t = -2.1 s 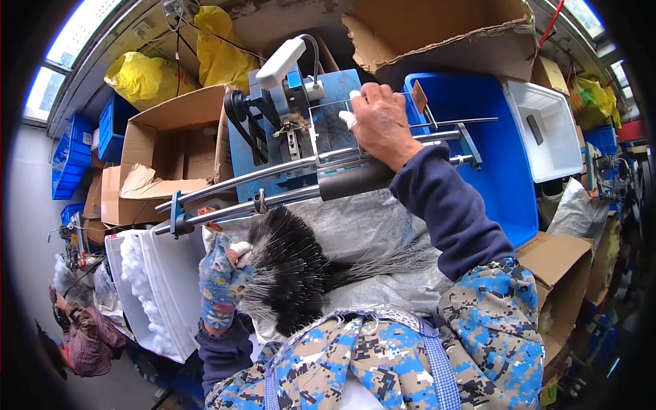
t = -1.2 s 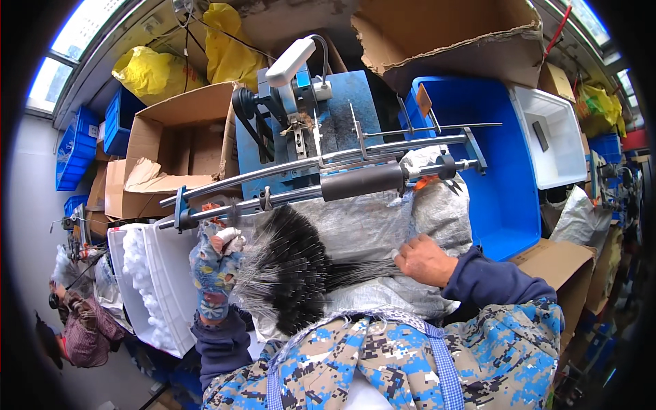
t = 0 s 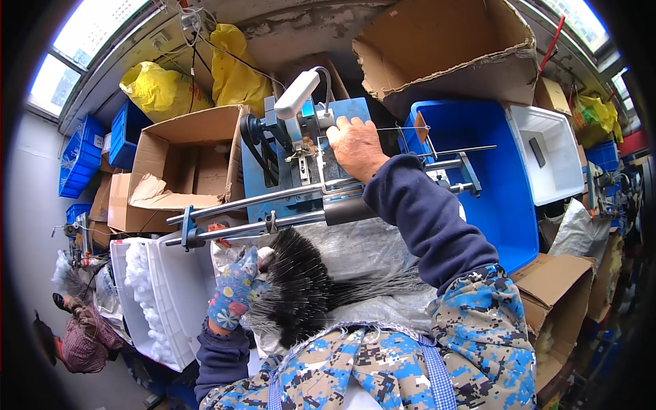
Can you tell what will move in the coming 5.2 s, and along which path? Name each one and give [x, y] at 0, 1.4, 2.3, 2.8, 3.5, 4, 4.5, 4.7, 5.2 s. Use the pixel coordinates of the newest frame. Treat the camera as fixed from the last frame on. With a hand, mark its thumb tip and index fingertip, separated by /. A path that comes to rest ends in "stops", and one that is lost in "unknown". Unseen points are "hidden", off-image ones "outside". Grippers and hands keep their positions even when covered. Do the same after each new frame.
sliding metal carriage with dark grip: [355, 209] [304, 218] [359, 208] [359, 208] [359, 208] [358, 208] [346, 211] [314, 217] [362, 208]
black-bristled wire brush: [377, 129] [327, 134] hidden hidden hidden hidden hidden hidden hidden
black-bristled wire brush: hidden [223, 255] [195, 256] [378, 142] [375, 126] [372, 127] [358, 129] [333, 134] [369, 129]
left hand: [266, 281]/[268, 251] [239, 258]/[207, 225] [208, 251]/[195, 236] [266, 268]/[265, 246] [269, 270]/[273, 255] [261, 272]/[265, 259] [271, 273]/[273, 256] [273, 276]/[275, 259] [273, 261]/[271, 253]
right hand: [337, 144]/[337, 139] [302, 172]/[317, 139] [375, 250]/[364, 228] [347, 145]/[345, 142] [339, 138]/[335, 138] [349, 149]/[351, 129] [335, 167]/[347, 137] [305, 173]/[319, 141] [374, 131]/[373, 118]

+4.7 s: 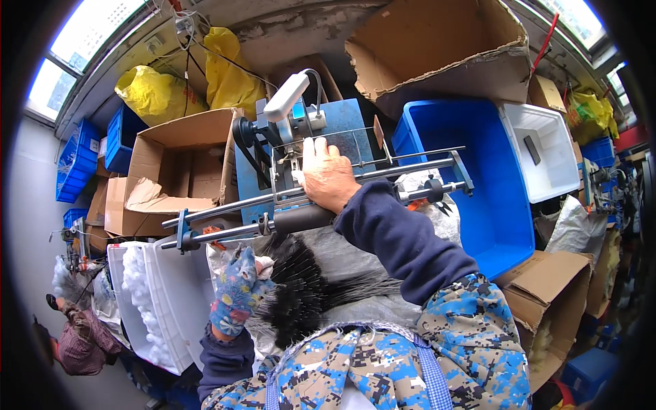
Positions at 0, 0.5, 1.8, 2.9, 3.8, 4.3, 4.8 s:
sliding metal carriage with dark grip: [308, 218] [356, 209] [349, 211] [349, 211] [323, 215] [356, 209] [351, 208]
black-bristled wire brush: [326, 135] [362, 130] hidden hidden hidden hidden hidden
black-bristled wire brush: hidden [258, 255] [368, 130] [368, 130] [340, 132] [360, 129] hidden
black-bristled wire brush: hidden hidden hidden hidden hidden [254, 257] [232, 241]
left hand: [268, 278]/[269, 260] [268, 263]/[265, 254] [262, 273]/[266, 261] [276, 277]/[277, 263] [272, 275]/[274, 264] [261, 267]/[260, 259] [247, 257]/[246, 244]
right hand: [299, 175]/[312, 143] [367, 132]/[366, 119] [335, 142]/[334, 139] [333, 141]/[331, 141] [312, 172]/[325, 140] [360, 150]/[362, 128] [348, 245]/[337, 221]

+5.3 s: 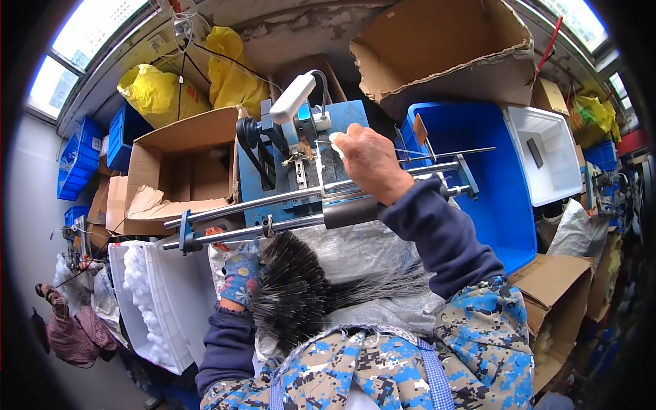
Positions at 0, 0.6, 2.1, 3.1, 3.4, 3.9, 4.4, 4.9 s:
sliding metal carriage with dark grip: [357, 212] [357, 212] [304, 222] [353, 213] stops
black-bristled wire brush: [375, 147] [375, 131] [323, 138] hidden hidden hidden hidden hidden
black-bristled wire brush: hidden hidden hidden [299, 262] [273, 245] [378, 132] stops
left hand: [255, 259]/[251, 242] [253, 276]/[250, 261] [273, 273]/[277, 262] [306, 282]/[305, 268] [291, 264]/[292, 253] [274, 285]/[273, 269] [278, 288]/[284, 273] [261, 275]/[264, 245]
right hand: [343, 146]/[339, 141] [339, 144]/[337, 142] [299, 177]/[312, 142] [333, 235]/[314, 237] [306, 227]/[296, 211] [343, 142]/[338, 139] [339, 144]/[337, 142] [336, 143]/[334, 143]

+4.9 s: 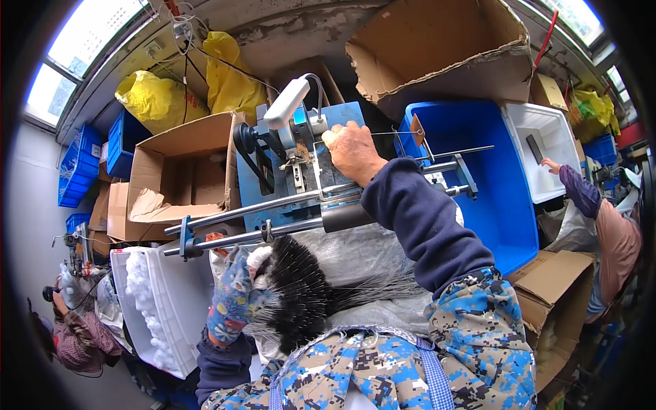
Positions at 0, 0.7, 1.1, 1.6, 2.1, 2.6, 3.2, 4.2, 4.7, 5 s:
sliding metal carriage with dark grip: [352, 216] [356, 215] [330, 221] [359, 215] [352, 216] [352, 216] [352, 216] [302, 226] [358, 215] [355, 214]
black-bristled wire brush: [371, 133] [364, 133] [344, 136] [362, 133] hidden hidden hidden hidden hidden hidden
black-bristled wire brush: hidden [204, 268] [218, 263] [211, 265] [198, 269] [374, 142] [371, 132] [320, 141] [362, 133] [383, 181]
black-bristled wire brush: hidden hidden hidden hidden hidden hidden hidden hidden [256, 265] [208, 262]
left hand: [260, 280]/[262, 250] [218, 270]/[184, 239] [237, 268]/[199, 235] [228, 265]/[202, 245] [218, 265]/[201, 255] [269, 298]/[269, 271] [266, 284]/[261, 257] [278, 286]/[275, 266] [267, 267]/[269, 252] [221, 265]/[223, 255]
right hand: [332, 146]/[330, 145] [346, 170]/[353, 141] [318, 174]/[331, 142] [350, 164]/[356, 144] [367, 236]/[359, 219] [341, 150]/[337, 148] [331, 146]/[328, 144] [294, 181]/[308, 148] [366, 141]/[368, 130] [387, 192]/[385, 192]

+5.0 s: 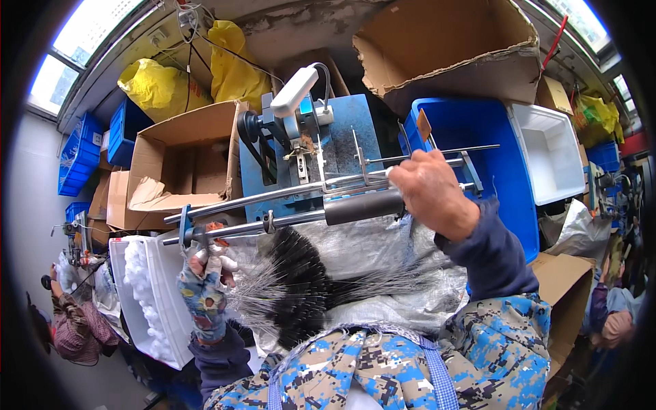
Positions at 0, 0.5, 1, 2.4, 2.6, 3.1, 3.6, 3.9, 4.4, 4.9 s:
sliding metal carriage with dark grip: [363, 207] [363, 207] [363, 207] [308, 216] [353, 208] [361, 208] stops
black-bristled wire brush: [209, 251] [390, 130] [378, 126] [328, 130] [361, 126] hidden hidden hidden hidden hidden
black-bristled wire brush: hidden hidden hidden hidden hidden [220, 267] [324, 254] [326, 253] [334, 277] [382, 127]
left hand: [221, 254]/[224, 244] [265, 265]/[259, 248] [266, 267]/[264, 251] [283, 267]/[283, 257] [263, 273]/[258, 265] [242, 274]/[238, 264] [261, 316]/[255, 290] [265, 309]/[257, 263] [272, 324]/[262, 276] [274, 283]/[273, 269]
right hand: [393, 186]/[392, 186] [377, 141]/[363, 134] [342, 138]/[340, 135] [305, 173]/[319, 139] [348, 158]/[354, 133] [369, 240]/[356, 218] [376, 261]/[367, 250] [378, 257]/[376, 252] [382, 281]/[376, 273] [345, 142]/[344, 137]

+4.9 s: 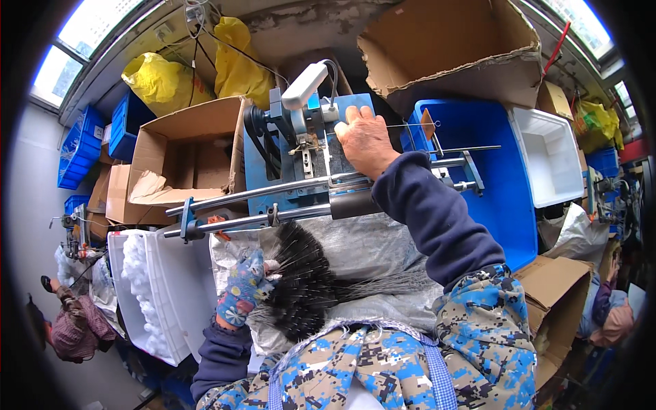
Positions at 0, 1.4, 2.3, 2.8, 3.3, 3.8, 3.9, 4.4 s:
black-bristled wire brush: [384, 126] [369, 125] [372, 123] hidden hidden hidden hidden hidden
black-bristled wire brush: hidden [252, 268] [154, 237] [328, 234] [384, 126] [381, 127] [381, 126] [374, 125]
left hand: [274, 280]/[274, 265] [268, 280]/[264, 257] [162, 255]/[163, 243] [309, 267]/[305, 247] [282, 274]/[281, 247] [279, 277]/[289, 245] [281, 275]/[288, 242] [203, 267]/[157, 241]
right hand: [348, 140]/[347, 135] [349, 161]/[360, 131] [382, 130]/[379, 127] [319, 248]/[303, 236] [349, 133]/[346, 131] [345, 136]/[343, 134] [344, 136]/[341, 133] [354, 154]/[362, 129]

